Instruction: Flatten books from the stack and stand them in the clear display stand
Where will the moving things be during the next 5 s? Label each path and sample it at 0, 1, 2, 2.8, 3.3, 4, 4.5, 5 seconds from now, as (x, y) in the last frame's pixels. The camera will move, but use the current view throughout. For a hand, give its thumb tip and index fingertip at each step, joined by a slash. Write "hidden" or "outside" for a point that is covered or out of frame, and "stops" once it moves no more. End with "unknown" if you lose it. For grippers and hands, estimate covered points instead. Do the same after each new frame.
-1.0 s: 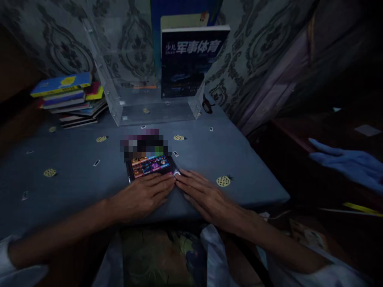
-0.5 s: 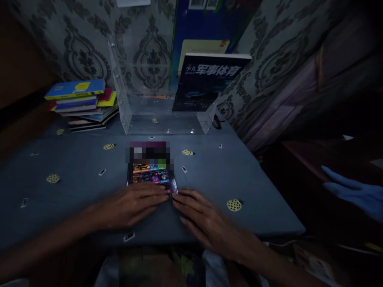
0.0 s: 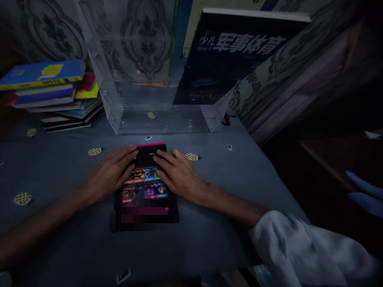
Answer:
magenta and black book: (145, 183) (145, 181) (144, 186) (156, 222) (164, 228) (173, 180) (247, 16) (215, 48)
left hand: (134, 165)/(139, 153) (157, 160)/(160, 147) (150, 216)/(160, 187) unknown
right hand: (156, 170)/(151, 158) (164, 177)/(158, 163) (169, 228)/(160, 210) (180, 271)/(175, 244) (225, 268)/(204, 231) (210, 198)/(199, 195) (287, 48)/(271, 58) (240, 63)/(238, 63)

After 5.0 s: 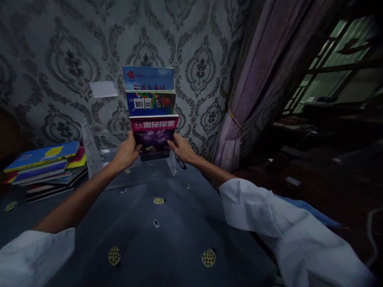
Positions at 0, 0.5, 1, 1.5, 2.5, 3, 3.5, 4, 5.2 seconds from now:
magenta and black book: (154, 136) (156, 143) (157, 143) (157, 143) (157, 143) (155, 141) (157, 143) stops
left hand: (140, 146)/(137, 135) (142, 148)/(140, 143) (142, 148)/(139, 145) (143, 146)/(139, 144) (143, 145)/(138, 142) (142, 144)/(137, 141) (143, 144)/(137, 142) (143, 149)/(139, 145) (77, 158)/(71, 154)
right hand: (168, 141)/(168, 140) (170, 144)/(170, 137) (172, 142)/(168, 143) (172, 141)/(169, 136) (171, 138)/(167, 136) (172, 138)/(167, 136) (173, 140)/(168, 136) (173, 146)/(168, 140) (126, 212)/(127, 213)

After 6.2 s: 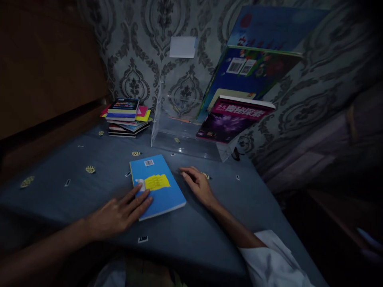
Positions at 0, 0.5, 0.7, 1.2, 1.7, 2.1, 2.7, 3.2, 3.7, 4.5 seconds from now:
blue book with yellow heart: (156, 185) (175, 192) (175, 192) (176, 195) (177, 194) stops
left hand: (129, 206)/(151, 200) (150, 206)/(168, 194) (163, 179)/(167, 166) (165, 174)/(168, 165) (181, 182)/(184, 166) (186, 183)/(186, 166) (188, 184)/(191, 167) (178, 163)/(173, 164) (186, 173)/(187, 167) (193, 194)/(195, 181)
right hand: (183, 173)/(177, 170) (185, 175)/(180, 169) (171, 176)/(163, 165) (182, 175)/(180, 163) (183, 174)/(184, 160) (188, 178)/(186, 164) (188, 179)/(191, 161) (193, 176)/(191, 166) (196, 175)/(191, 165) (194, 175)/(188, 166)

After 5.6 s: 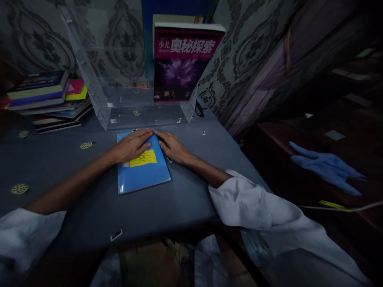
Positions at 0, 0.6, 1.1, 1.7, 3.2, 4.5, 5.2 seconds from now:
left hand: (152, 143)/(154, 132) (155, 164)/(161, 152) (156, 193)/(166, 177) (141, 186)/(153, 171) (113, 202)/(126, 187) (142, 150)/(145, 142) (130, 145)/(132, 136)
right hand: (158, 140)/(150, 131) (163, 159)/(153, 148) (172, 185)/(160, 171) (170, 191)/(160, 176) (136, 199)/(122, 188) (161, 188)/(152, 185) (148, 138)/(144, 130)

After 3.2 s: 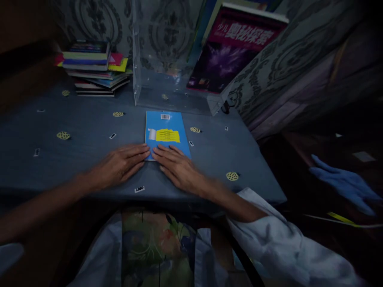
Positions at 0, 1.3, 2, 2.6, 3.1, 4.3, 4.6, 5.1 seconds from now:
left hand: (142, 163)/(154, 154) (169, 129)/(172, 123) (159, 122)/(161, 116) (174, 122)/(175, 114) (177, 120)/(180, 115) (173, 116)/(185, 115) (175, 126)/(187, 126) (176, 159)/(187, 157)
right hand: (160, 167)/(149, 155) (185, 162)/(177, 159) (175, 120)/(172, 113) (181, 118)/(176, 105) (185, 119)/(177, 104) (186, 120)/(181, 106) (187, 121)/(178, 110) (185, 129)/(177, 120)

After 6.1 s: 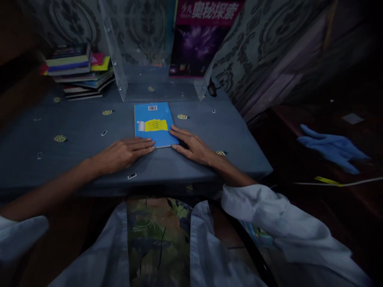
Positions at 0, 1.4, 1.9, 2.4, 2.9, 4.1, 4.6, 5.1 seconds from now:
blue book with yellow heart: (155, 124) (159, 154) (158, 173) (162, 105) (157, 124) stops
left hand: (139, 154)/(157, 150) (140, 139)/(145, 126) (138, 153)/(147, 137) (138, 128)/(141, 115) (141, 125)/(142, 123) (168, 108)/(173, 103) stops
right hand: (172, 145)/(166, 130) (169, 151)/(161, 133) (178, 177)/(169, 163) (178, 103)/(179, 112) (173, 119)/(172, 112) (172, 116)/(167, 109) stops

